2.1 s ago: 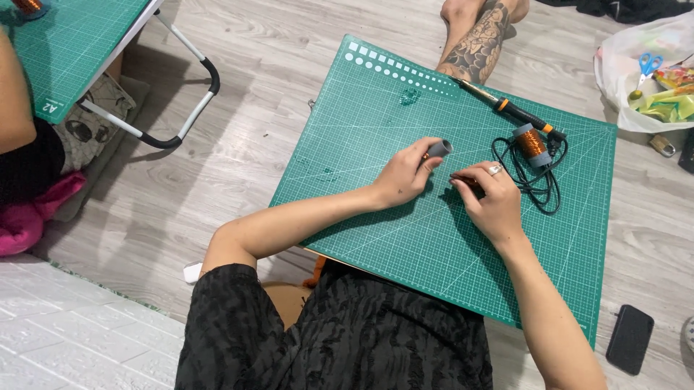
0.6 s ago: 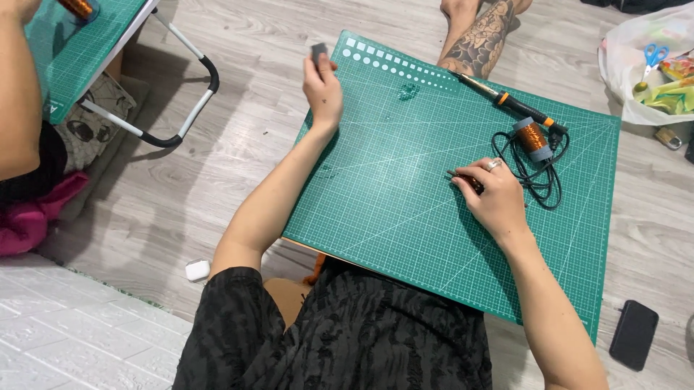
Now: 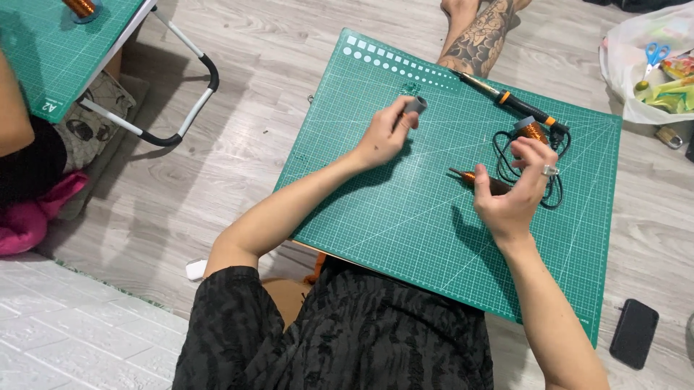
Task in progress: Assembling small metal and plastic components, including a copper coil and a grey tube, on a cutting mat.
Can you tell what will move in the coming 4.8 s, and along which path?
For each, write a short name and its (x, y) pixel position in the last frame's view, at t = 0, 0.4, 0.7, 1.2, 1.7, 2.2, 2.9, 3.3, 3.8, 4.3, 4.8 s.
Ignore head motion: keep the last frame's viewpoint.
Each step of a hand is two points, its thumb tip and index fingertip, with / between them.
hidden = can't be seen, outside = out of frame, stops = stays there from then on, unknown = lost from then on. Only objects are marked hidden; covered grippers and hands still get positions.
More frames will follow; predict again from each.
grey tube with narrow copper winding: (410, 110) (443, 171) (447, 184) (441, 185) (446, 206) (448, 168) (443, 166) (440, 194) (434, 196) (440, 160) (442, 192)
left hand: (417, 112)/(424, 107) (448, 187)/(462, 156) (450, 196)/(466, 168) (439, 197)/(463, 171) (439, 209)/(476, 197) (448, 175)/(461, 162) (450, 177)/(460, 150) (438, 206)/(455, 183) (428, 205)/(450, 176) (438, 168)/(445, 157) (444, 206)/(454, 187)
right hand: (476, 162)/(508, 141) (440, 179)/(451, 168) (442, 184)/(450, 185) (466, 179)/(451, 180) (466, 173)/(461, 171) (449, 179)/(451, 184) (451, 178)/(449, 186) (459, 180)/(463, 185) (450, 186)/(457, 190) (444, 186)/(443, 188) (457, 179)/(454, 177)

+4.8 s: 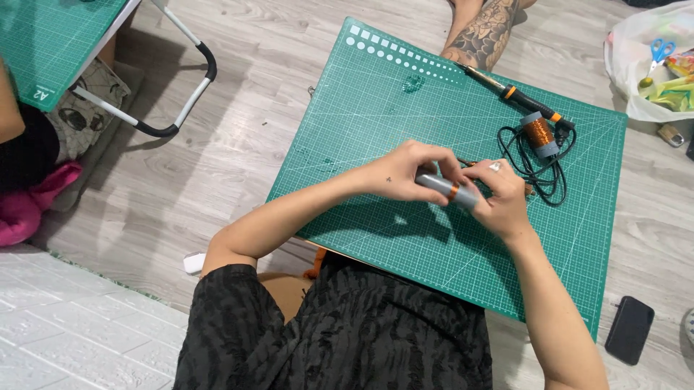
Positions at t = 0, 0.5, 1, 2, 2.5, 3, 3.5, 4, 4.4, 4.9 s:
grey tube with narrow copper winding: (447, 188) (449, 175) (452, 161) (446, 178) (451, 171) (445, 158) (432, 130) (402, 90) (327, 46) (371, 66)
metal-tipped rod wound with copper wire: (497, 177) (497, 177) (497, 177) (497, 177) (497, 177) (470, 181) (489, 167) (478, 178) (485, 172) (492, 170)
left hand: (448, 203)/(459, 184) (429, 165)/(443, 164) (455, 167)/(468, 153) (451, 190)/(446, 170) (450, 174)/(456, 165) (449, 167)/(452, 147) (443, 136)/(433, 135) (414, 91)/(405, 101) (334, 41)/(338, 56) (378, 66)/(382, 73)
right hand: (462, 176)/(458, 174) (448, 178)/(444, 177) (461, 178)/(471, 176) (447, 185)/(455, 174) (446, 178)/(454, 177) (455, 175)/(460, 168) (482, 166)/(483, 143) (460, 173)/(464, 161) (475, 170)/(480, 156) (478, 168)/(495, 150)

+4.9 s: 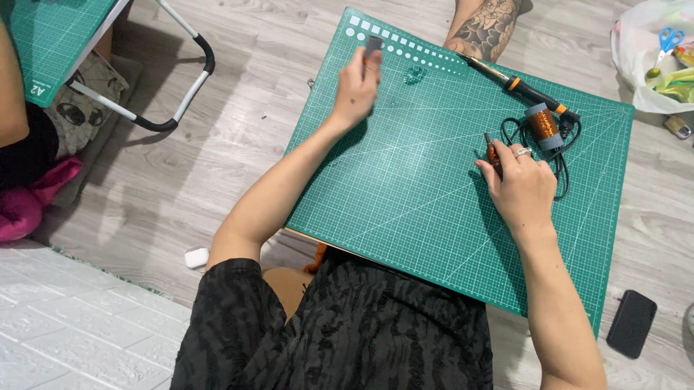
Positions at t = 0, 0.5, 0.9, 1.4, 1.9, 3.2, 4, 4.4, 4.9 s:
grey tube with narrow copper winding: (371, 55) (446, 146) (452, 167) (451, 166) (454, 168) (455, 159) (450, 148) (450, 154) (454, 179)
left hand: (378, 55)/(382, 63) (454, 159)/(448, 152) (457, 184)/(464, 153) (456, 180)/(458, 158) (459, 178)/(461, 159) (455, 167)/(456, 155) (454, 160)/(456, 140) (455, 160)/(455, 145) (456, 184)/(456, 175)
right hand: (481, 160)/(499, 141) (465, 166)/(488, 155) (450, 179)/(455, 168) (453, 175)/(445, 173) (455, 176)/(449, 179) (463, 165)/(461, 167) (471, 170)/(453, 160) (467, 170)/(455, 171) (480, 175)/(465, 169)

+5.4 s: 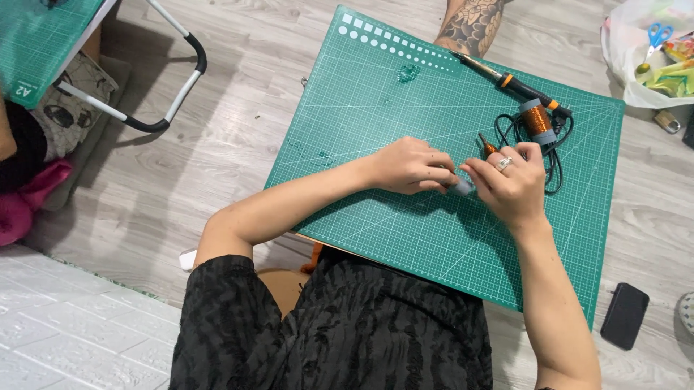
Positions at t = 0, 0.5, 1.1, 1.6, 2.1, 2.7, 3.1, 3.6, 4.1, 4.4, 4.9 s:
grey tube with narrow copper winding: (452, 183) (447, 143) (444, 154) (447, 179) (449, 147) (446, 142) (442, 149) (444, 165) (447, 179) (440, 178) (446, 148)
left hand: (451, 189)/(448, 180) (444, 153)/(450, 136) (446, 163)/(453, 146) (441, 180)/(448, 171) (450, 155)/(453, 145) (446, 152)/(445, 139) (448, 158)/(446, 140) (447, 173)/(451, 157) (449, 185)/(453, 175) (448, 181)/(449, 170) (447, 156)/(447, 139)
right hand: (464, 160)/(466, 161) (451, 166)/(449, 167) (463, 163)/(459, 175) (467, 155)/(466, 156) (463, 159)/(456, 155) (461, 163)/(446, 156) (459, 166)/(451, 166) (459, 168)/(457, 175) (469, 158)/(467, 157) (463, 161)/(465, 162) (455, 164)/(448, 163)

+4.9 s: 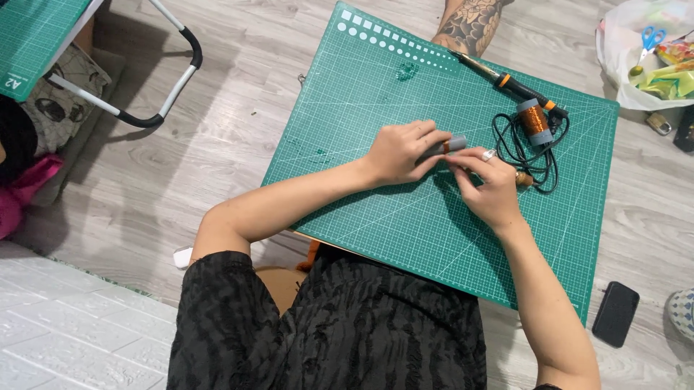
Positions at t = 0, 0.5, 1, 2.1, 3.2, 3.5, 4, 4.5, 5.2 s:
grey tube with narrow copper winding: (445, 146) (449, 149) (450, 157) (448, 164) (443, 161) (447, 157) (441, 162) (446, 157) (444, 156)
metal-tipped rod wound with copper wire: (497, 171) (497, 171) (497, 171) (497, 171) (497, 171) (497, 171) (497, 171) (497, 171) (477, 172)
left hand: (446, 154)/(446, 137) (451, 157)/(459, 138) (450, 165)/(463, 150) (449, 174)/(450, 150) (451, 172)/(443, 150) (451, 163)/(446, 152) (444, 172)/(442, 150) (449, 166)/(451, 148) (448, 167)/(448, 148)
right hand: (453, 162)/(447, 161) (457, 166)/(452, 174) (454, 161)/(457, 162) (450, 167)/(452, 154) (443, 169)/(449, 156) (447, 160)/(457, 167) (449, 165)/(453, 147) (449, 159)/(456, 147) (447, 165)/(452, 141)

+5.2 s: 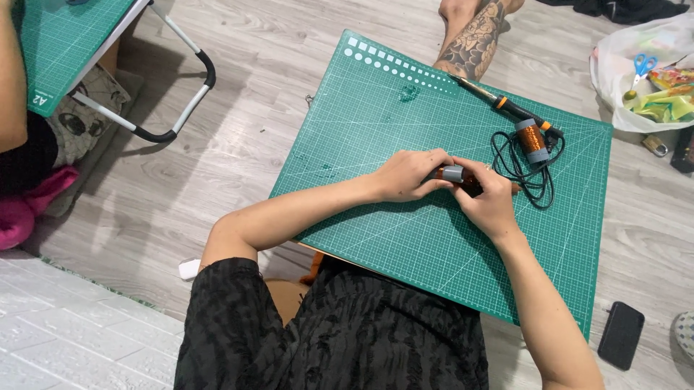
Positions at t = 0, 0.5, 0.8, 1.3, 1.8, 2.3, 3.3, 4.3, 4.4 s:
grey tube with narrow copper winding: (446, 173) (430, 138) (398, 102) (387, 86) (389, 84) (329, 59) (455, 168) (451, 191) (451, 191)
metal-tipped rod wound with copper wire: (475, 185) (479, 179) (480, 179) (485, 176) (503, 178) (496, 178) stops
left hand: (450, 183)/(449, 166) (440, 145)/(434, 140) (406, 102)/(405, 108) (396, 84)/(393, 88) (396, 81)/(394, 89) (332, 54)/(339, 68) (459, 180)/(462, 163) (460, 204)/(465, 177) (459, 207)/(464, 177)
right hand: (449, 182)/(453, 159) (460, 170)/(461, 163) (460, 172)/(462, 165) (462, 174)/(468, 161) (487, 161)/(499, 148) (475, 181)/(478, 158) (437, 200)/(451, 174) (467, 180)/(465, 175) (465, 181)/(464, 177)

